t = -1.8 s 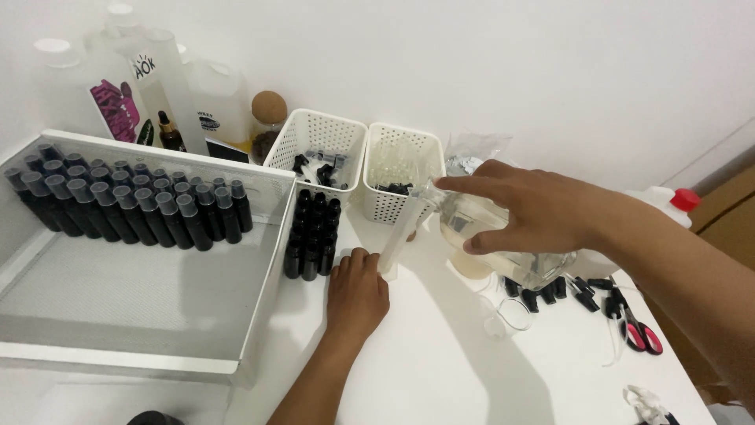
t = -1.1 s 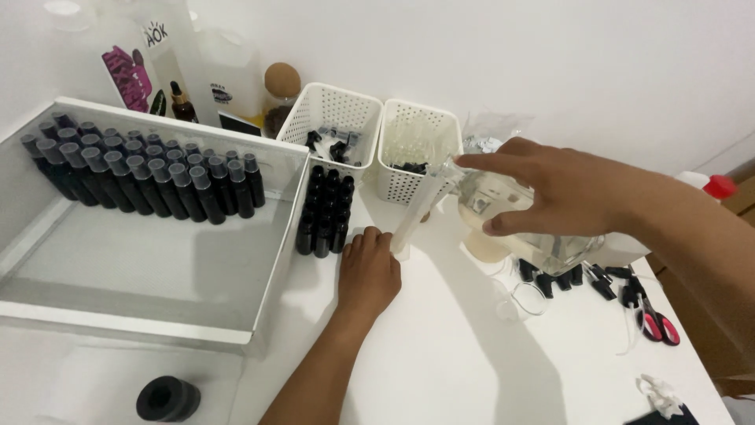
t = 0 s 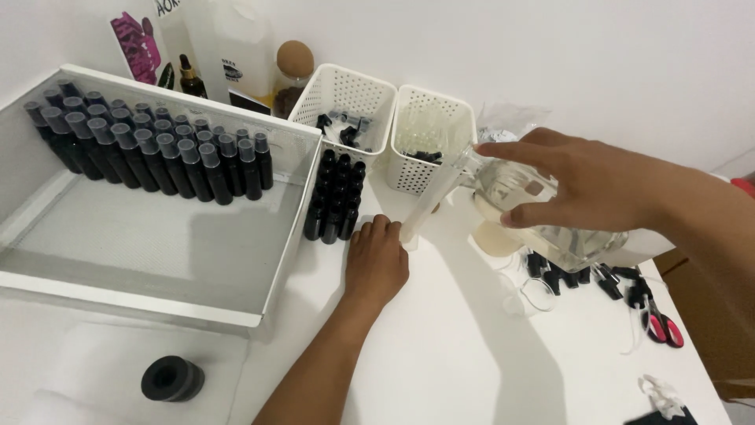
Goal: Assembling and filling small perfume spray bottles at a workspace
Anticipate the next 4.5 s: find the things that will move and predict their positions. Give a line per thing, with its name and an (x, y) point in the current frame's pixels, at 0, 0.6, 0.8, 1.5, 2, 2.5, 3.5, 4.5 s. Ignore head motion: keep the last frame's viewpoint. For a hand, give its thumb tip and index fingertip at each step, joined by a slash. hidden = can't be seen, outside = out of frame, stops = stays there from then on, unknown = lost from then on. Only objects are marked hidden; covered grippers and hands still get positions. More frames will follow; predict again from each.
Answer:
clear glass bottle: (540, 213) (539, 212) (539, 212) (538, 213) (519, 216) (483, 227) (473, 208) (473, 208)
plastic squeeze wash bottle: (498, 235) (498, 235) (498, 235) (498, 235) (498, 235) (498, 235) (498, 235) (603, 203)
plastic graduated cylinder: (433, 199) (431, 200) (430, 199) (429, 202) (427, 202) (419, 203) stops
left hand: (395, 247)/(397, 236) (395, 246)/(396, 234) (395, 247)/(396, 236) (395, 247)/(397, 234) (394, 247)/(397, 231) (397, 243)/(394, 229) (397, 245)/(395, 230) (380, 232)/(392, 223)
right hand: (505, 218)/(477, 144) (504, 219)/(476, 145) (505, 218)/(477, 145) (504, 218)/(477, 146) (501, 224)/(508, 143) (469, 248)/(505, 186) (558, 188)/(569, 203) (592, 219)/(623, 176)

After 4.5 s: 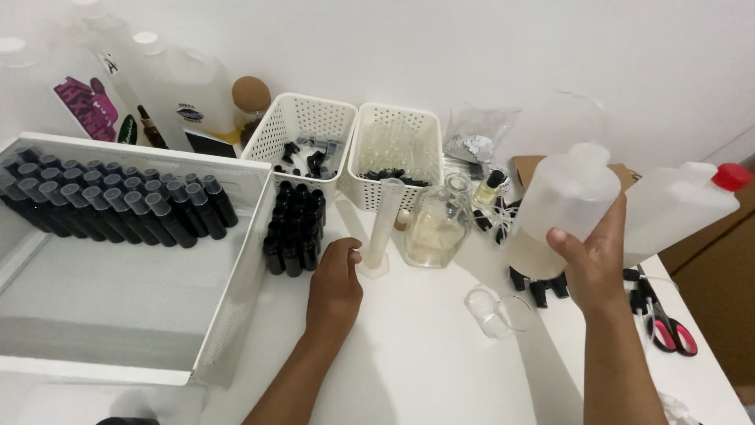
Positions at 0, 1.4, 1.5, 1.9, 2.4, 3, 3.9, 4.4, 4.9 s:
plastic squeeze wash bottle: (559, 215) (538, 252) (545, 253) (562, 254) (531, 256) (508, 260) stops
left hand: (346, 259)/(360, 249) (352, 259)/(359, 244) (352, 260)/(360, 244) (352, 270)/(361, 244) (370, 271)/(368, 249) (368, 268)/(367, 251) (368, 267)/(367, 251) (368, 268)/(368, 252) (354, 271)/(362, 242)
right hand: (556, 230)/(589, 178) (539, 259)/(547, 203) (545, 259)/(549, 200) (560, 257)/(569, 192) (533, 261)/(540, 205) (513, 263)/(521, 209) (514, 262)/(522, 208) (515, 262)/(522, 213) (504, 266)/(509, 211)

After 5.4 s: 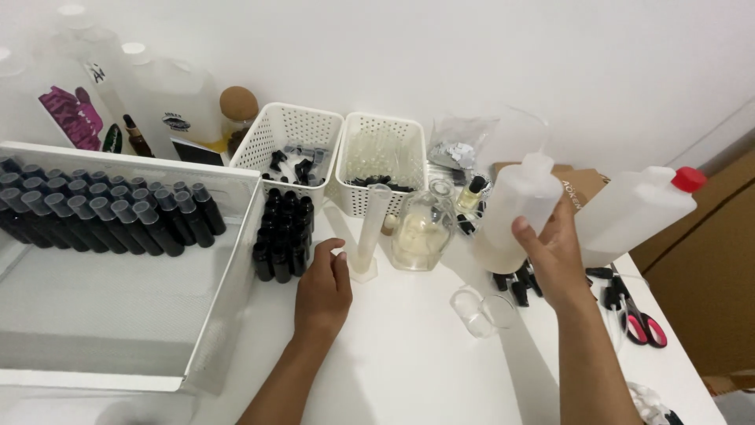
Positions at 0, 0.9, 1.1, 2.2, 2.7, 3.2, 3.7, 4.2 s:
plastic squeeze wash bottle: (517, 216) (433, 230) stops
plastic graduated cylinder: (370, 230) (370, 230) (371, 230) (458, 235) (436, 245) (426, 242) stops
small clear beaker: (484, 312) (484, 312) (478, 306) (333, 248) (346, 250) stops
left hand: (337, 257)/(340, 246) (338, 263)/(344, 242) (359, 278)/(355, 251) (358, 266)/(331, 230) (367, 265)/(343, 231) stops
right hand: (522, 214)/(536, 179) (484, 339)/(490, 280) (470, 325)/(469, 290) (460, 205)/(445, 190) (419, 238)/(415, 228) (404, 243)/(409, 230) stops

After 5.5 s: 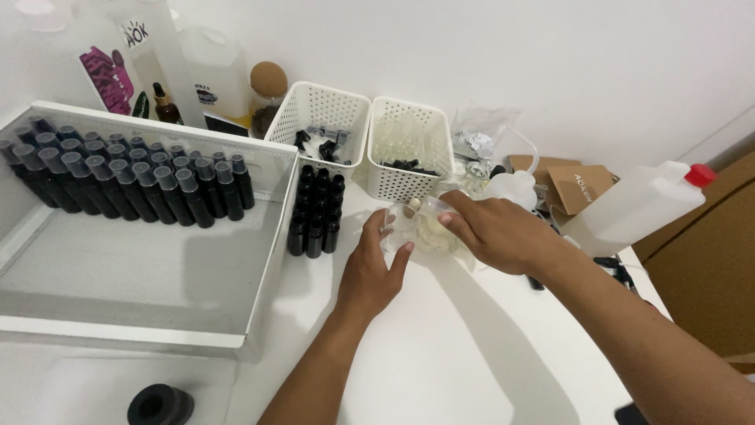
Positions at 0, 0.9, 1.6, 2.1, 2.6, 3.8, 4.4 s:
plastic graduated cylinder: (457, 221) (461, 210) (461, 205) (461, 200) (457, 209) (455, 228) (447, 229)
right hand: (444, 214)/(445, 211) (448, 205)/(449, 202) (453, 200)/(454, 198) (453, 198)/(453, 195) (445, 205)/(447, 205) (444, 222)/(449, 225) (432, 224)/(441, 228)

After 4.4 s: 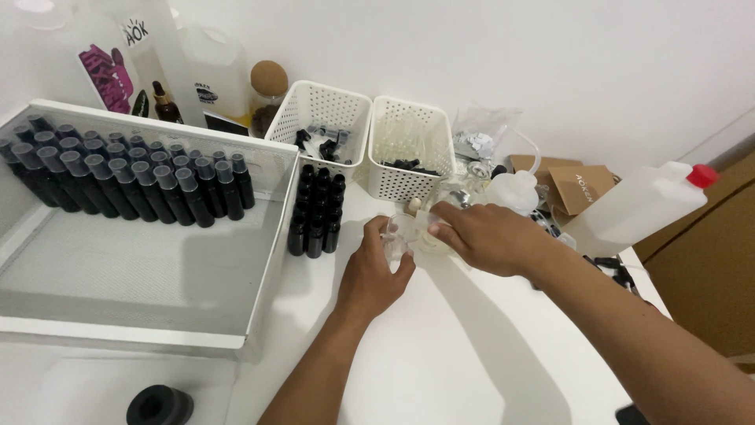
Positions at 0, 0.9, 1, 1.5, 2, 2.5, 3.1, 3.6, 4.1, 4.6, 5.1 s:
plastic graduated cylinder: (448, 229) (445, 231) (443, 227) (422, 191) (417, 170) stops
small clear beaker: (398, 237) (401, 236) (399, 233) (376, 232) (386, 233) (427, 240) (487, 202) (484, 213) (477, 216) (507, 174) (491, 183)
small black spray vial: (315, 240) (315, 240) (315, 240) (315, 240) (315, 240) (315, 240) (313, 230) (330, 267) (391, 239) (433, 206) (438, 213)
left hand: (408, 255)/(387, 222) (406, 252)/(395, 219) (406, 251)/(388, 217) (389, 250)/(363, 209) (399, 251)/(373, 211) (427, 273)/(406, 222) (317, 243)/(315, 216) (341, 271)/(331, 263) (406, 243)/(384, 220) (449, 213)/(442, 181) (458, 212)/(447, 194)
right hand: (434, 225)/(442, 228) (436, 231)/(444, 229) (432, 226)/(437, 225) (415, 188)/(434, 159) (416, 169)/(441, 134) (418, 261)/(428, 222) (483, 225)/(487, 183) (482, 247)/(479, 192) (472, 244)/(469, 191) (501, 193)/(524, 151) (485, 199)/(501, 159)

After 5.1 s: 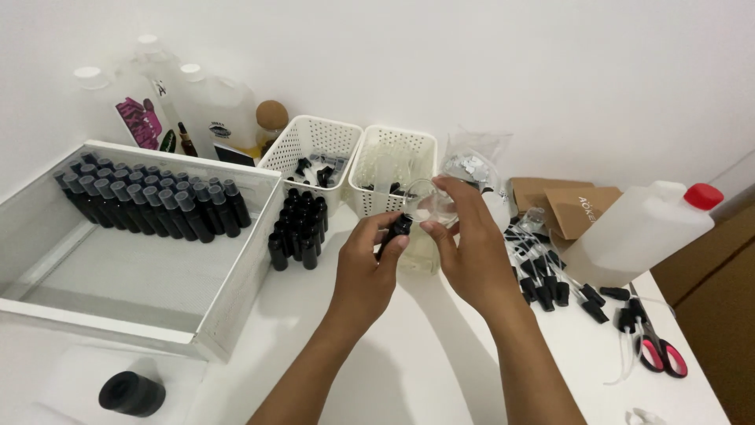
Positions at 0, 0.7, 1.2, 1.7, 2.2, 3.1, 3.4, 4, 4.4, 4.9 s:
small clear beaker: (429, 204) (423, 207) (424, 208) (424, 207) (424, 207) (424, 209) (423, 207) (425, 207) (420, 211) (461, 234)
small black spray vial: (395, 234) (391, 236) (393, 236) (394, 236) (395, 236) (395, 239) (396, 239) (398, 242) (379, 240) (333, 183)
left hand: (402, 233)/(399, 215) (397, 234)/(397, 217) (398, 235)/(398, 218) (398, 235)/(400, 219) (399, 237)/(401, 221) (399, 238)/(400, 223) (399, 240)/(401, 224) (401, 241)/(401, 225) (383, 247)/(385, 230) (331, 180)/(333, 166)
right hand: (424, 220)/(438, 181) (425, 220)/(425, 182) (427, 219)/(423, 182) (429, 220)/(421, 184) (432, 219)/(420, 185) (430, 222)/(411, 191) (431, 222)/(410, 192) (425, 223)/(406, 196) (446, 213)/(407, 198) (442, 259)/(479, 214)

